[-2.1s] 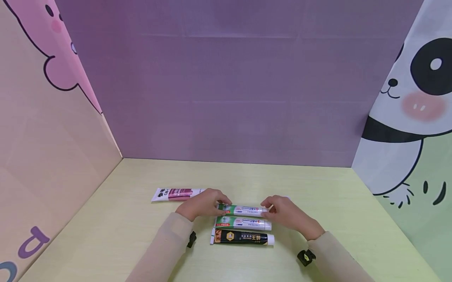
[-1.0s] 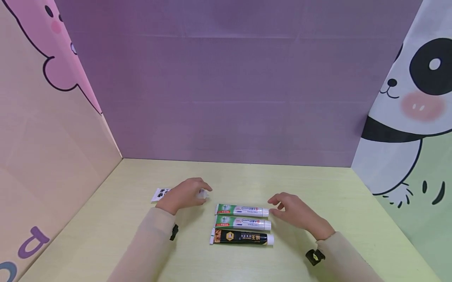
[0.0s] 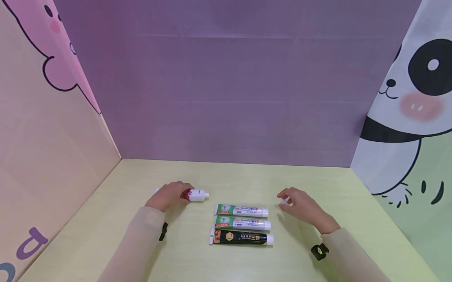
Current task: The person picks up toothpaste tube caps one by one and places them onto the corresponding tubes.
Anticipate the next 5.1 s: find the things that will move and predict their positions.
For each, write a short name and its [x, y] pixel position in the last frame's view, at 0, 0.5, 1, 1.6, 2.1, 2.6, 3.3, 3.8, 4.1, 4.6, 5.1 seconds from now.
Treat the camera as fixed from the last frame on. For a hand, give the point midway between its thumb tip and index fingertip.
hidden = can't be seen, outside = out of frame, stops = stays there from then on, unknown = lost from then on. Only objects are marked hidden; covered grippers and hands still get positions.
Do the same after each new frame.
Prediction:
white and magenta toothpaste tube: [185, 194] [186, 194] [189, 196] [194, 195] [199, 196] [205, 197] [212, 202] [216, 205] [221, 207] [225, 209] [226, 209]
small white toothpaste cap: [285, 201] [287, 200] [286, 201] [286, 200] [286, 201] [287, 203] [283, 207] [276, 208] [273, 209] [268, 209] [265, 210]
left hand: [186, 196] [187, 197] [190, 197] [196, 197] [201, 197] [205, 198] [213, 203] [218, 206] [221, 207] [227, 209] [229, 211]
right hand: [271, 200] [275, 199] [275, 199] [276, 199] [277, 201] [278, 202] [274, 207] [267, 208] [264, 209] [259, 210] [255, 210]

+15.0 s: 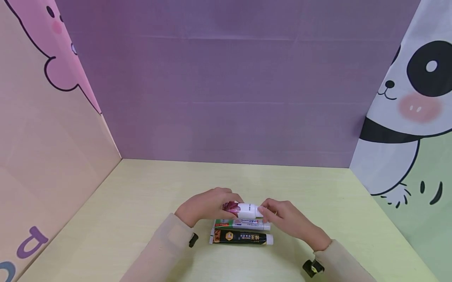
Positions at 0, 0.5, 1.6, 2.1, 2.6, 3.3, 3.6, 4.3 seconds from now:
left hand: [232, 211] [233, 211] [233, 212] [233, 211] [233, 211] [234, 211] [234, 211] [223, 209]

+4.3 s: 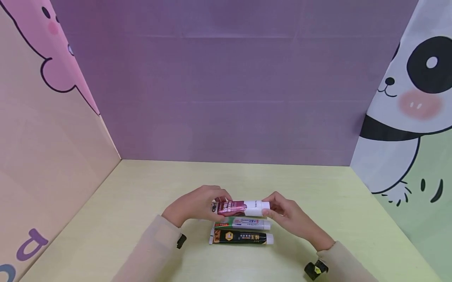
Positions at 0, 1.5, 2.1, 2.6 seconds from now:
white and magenta toothpaste tube: [235, 208] [240, 194] stops
small white toothpaste cap: [266, 207] [270, 194] [269, 196] [267, 198]
left hand: [222, 209] [218, 192] [220, 193] [221, 196]
right hand: [257, 207] [260, 194] [260, 194] [259, 198]

